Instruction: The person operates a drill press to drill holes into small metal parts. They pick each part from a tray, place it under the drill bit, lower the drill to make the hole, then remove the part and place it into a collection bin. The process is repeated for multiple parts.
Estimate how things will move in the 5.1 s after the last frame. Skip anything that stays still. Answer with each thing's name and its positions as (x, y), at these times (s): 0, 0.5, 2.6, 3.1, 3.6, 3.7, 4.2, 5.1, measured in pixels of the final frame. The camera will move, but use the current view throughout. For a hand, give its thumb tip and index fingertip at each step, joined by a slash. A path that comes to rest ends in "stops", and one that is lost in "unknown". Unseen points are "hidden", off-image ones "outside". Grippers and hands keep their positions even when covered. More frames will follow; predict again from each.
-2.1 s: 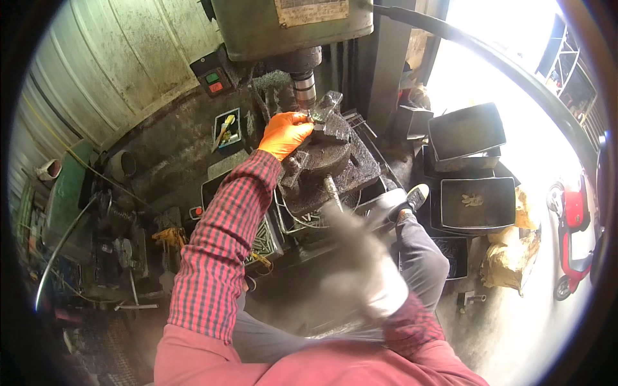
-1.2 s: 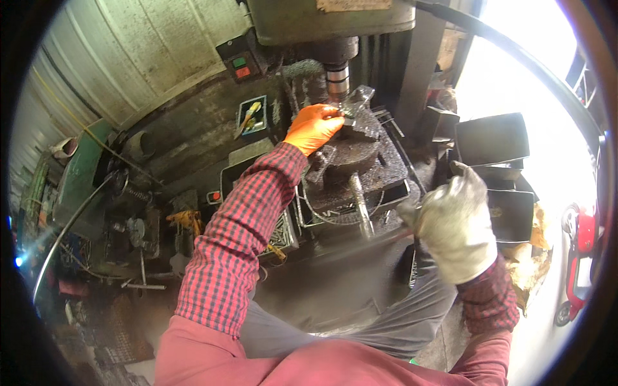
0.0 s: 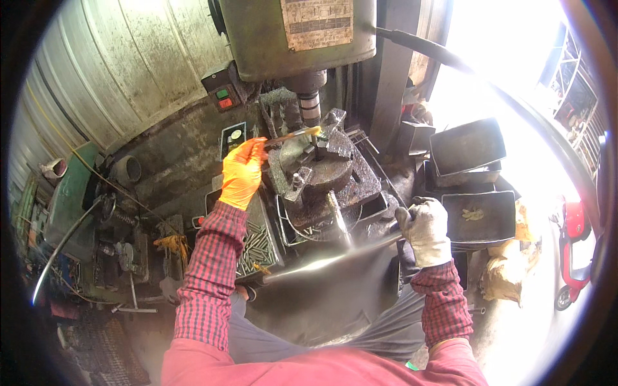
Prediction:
small wooden-handled brush: (293, 136) (229, 142) stops
long steel drill feed lever: (517, 101) (517, 101) hidden (500, 128) (491, 139) (490, 138) (486, 141) (494, 143)
left hand: (261, 146)/(265, 140) (218, 152)/(213, 148) (208, 223)/(201, 215) stops

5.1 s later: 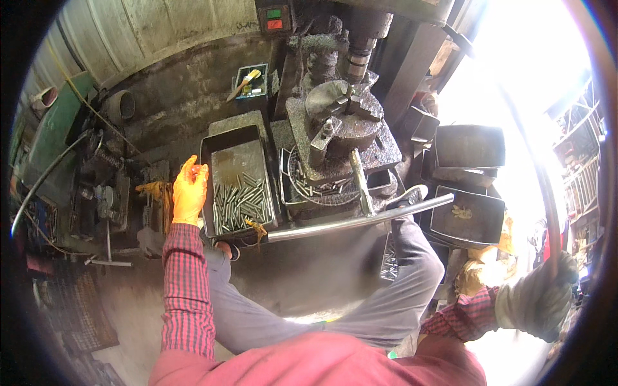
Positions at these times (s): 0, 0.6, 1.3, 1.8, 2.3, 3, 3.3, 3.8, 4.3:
steel T-handle chuck key: (370, 219) (370, 219) (370, 219) (370, 219) (370, 218) (381, 214) (382, 212) (368, 218) (370, 226)
long steel drill feed lever: (529, 140) (533, 132) (558, 140) (561, 131) (563, 122) (448, 52) (470, 57) (509, 72) (547, 93)
left hand: (205, 168)/(197, 157) (204, 169)/(196, 157) (201, 169)/(192, 158) (220, 176)/(213, 162) (307, 225)/(301, 203) (311, 236)/(311, 218) (334, 232)/(320, 203) (231, 209)/(227, 210) (235, 219)/(229, 213)
right hand: (566, 254)/(553, 282) (571, 243)/(566, 274) unknown

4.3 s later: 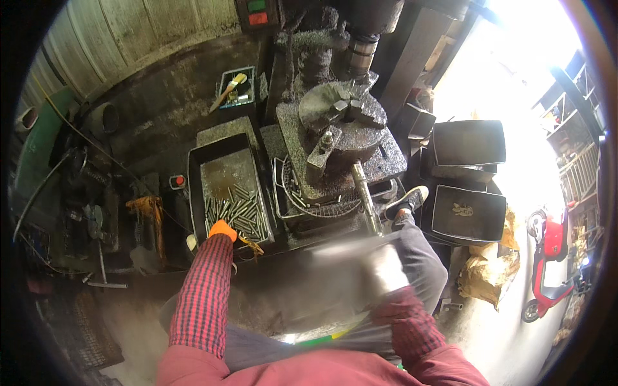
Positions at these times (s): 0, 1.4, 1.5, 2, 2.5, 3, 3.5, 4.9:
steel T-handle chuck key: (375, 241) (360, 229) (365, 239) (368, 239) (377, 239) (374, 237) (370, 237) (376, 240)
small wooden-handled brush: (228, 92) (228, 92) (228, 92) (228, 92) (228, 92) (227, 91) (289, 100) (227, 90)
long steel drill feed lever: (555, 72) (555, 72) (555, 72) (555, 72) (555, 72) (555, 72) (555, 72) (567, 118)
left hand: (230, 233)/(223, 227) (339, 101)/(335, 100) (339, 101)/(336, 100) (341, 99)/(337, 99) (342, 100)/(337, 93) (221, 101)/(203, 91) (251, 108)/(252, 106) (204, 189)/(202, 177)
right hand: (353, 241)/(368, 215) (356, 234)/(360, 221) (326, 247)/(320, 232) (342, 235)/(333, 225) (410, 215)/(429, 209) (425, 197)/(430, 212) (420, 198)/(425, 210) (588, 255)/(586, 252)

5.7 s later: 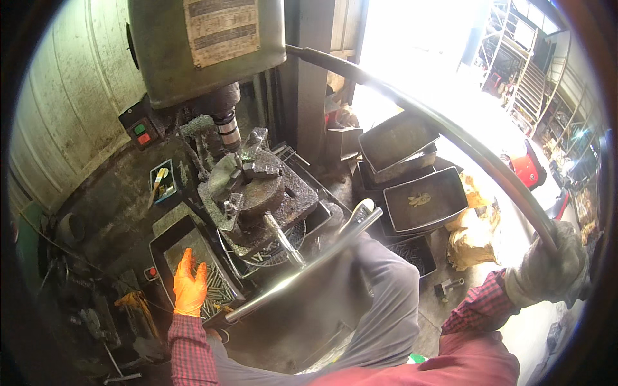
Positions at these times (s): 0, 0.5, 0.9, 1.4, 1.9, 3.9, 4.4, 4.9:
long steel drill feed lever: (449, 127) (475, 161) (445, 150) (439, 142) (453, 146) hidden hidden hidden
left hand: (204, 267)/(189, 249) (201, 269)/(187, 252) (209, 270)/(194, 253) (211, 270)/(194, 253) (211, 269)/(194, 252) (269, 240)/(263, 235) (258, 241)/(253, 234) (255, 243)/(251, 237)
right hand: (561, 217)/(564, 232) (546, 247)/(540, 254) (547, 250)/(541, 251) (537, 241)/(542, 243) (540, 235)/(543, 248) unknown

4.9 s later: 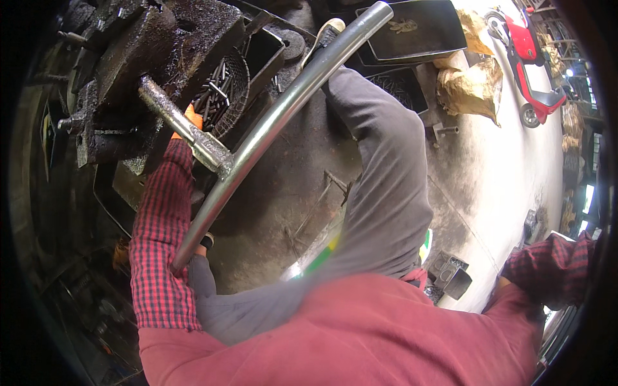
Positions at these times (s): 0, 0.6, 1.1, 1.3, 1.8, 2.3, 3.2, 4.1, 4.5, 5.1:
bunch of small metal cylinders: hidden (163, 182) (167, 281) (176, 285) (178, 275) (180, 277) (214, 269) (238, 279) (217, 291) (222, 287)
small metal cylinder: hidden hidden hidden hidden hidden (258, 262) (246, 257) hidden hidden hidden
left hand: (196, 114)/(189, 108) (161, 169)/(172, 175) (143, 272)/(160, 261) (153, 275)/(172, 265) (174, 275)/(186, 259) (186, 277)/(182, 274) (216, 268)/(199, 265) (236, 272)/(242, 264) (196, 291)/(204, 283) (202, 286)/(210, 276)
right hand: outside (286, 54)/(295, 51) (438, 22)/(435, 20) (495, 51)/(475, 39) (220, 303)/(231, 295) (268, 279)/(275, 267) (257, 279)/(269, 273) (257, 292)/(260, 285) (265, 250)/(267, 254) (273, 246)/(271, 249)

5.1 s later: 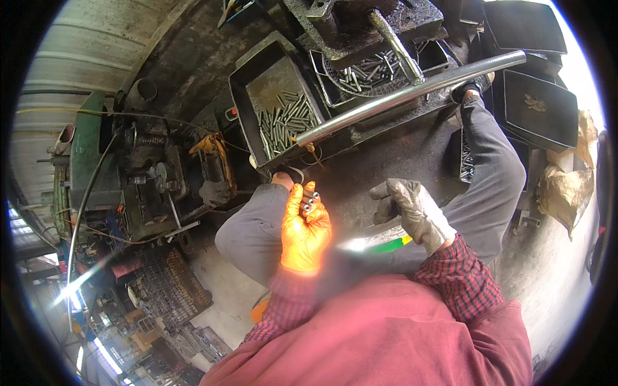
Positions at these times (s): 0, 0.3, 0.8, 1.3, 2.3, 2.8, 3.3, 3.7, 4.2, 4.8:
steel T-handle chuck key: (420, 87) (420, 87) (420, 87) (420, 87) (420, 87) (420, 87) (419, 92) (420, 92) (422, 66) (419, 98)
bunch of small metal cylinders: (309, 200) (308, 201) (304, 202) (292, 215) (353, 158) hidden hidden hidden hidden hidden
left hand: (293, 187)/(307, 184) (291, 188)/(305, 184) (283, 193)/(291, 187) (304, 211)/(299, 201) (343, 143)/(346, 145) (345, 152)/(349, 152) (339, 106)/(337, 96) (361, 107)/(367, 112) outside outside
right hand: (389, 181)/(374, 194) (386, 183)/(373, 195) (386, 182)/(373, 196) (390, 180)/(375, 195) (400, 167)/(383, 183) (413, 156)/(394, 165) (548, 50)/(511, 29) (533, 4)/(517, 20) unknown

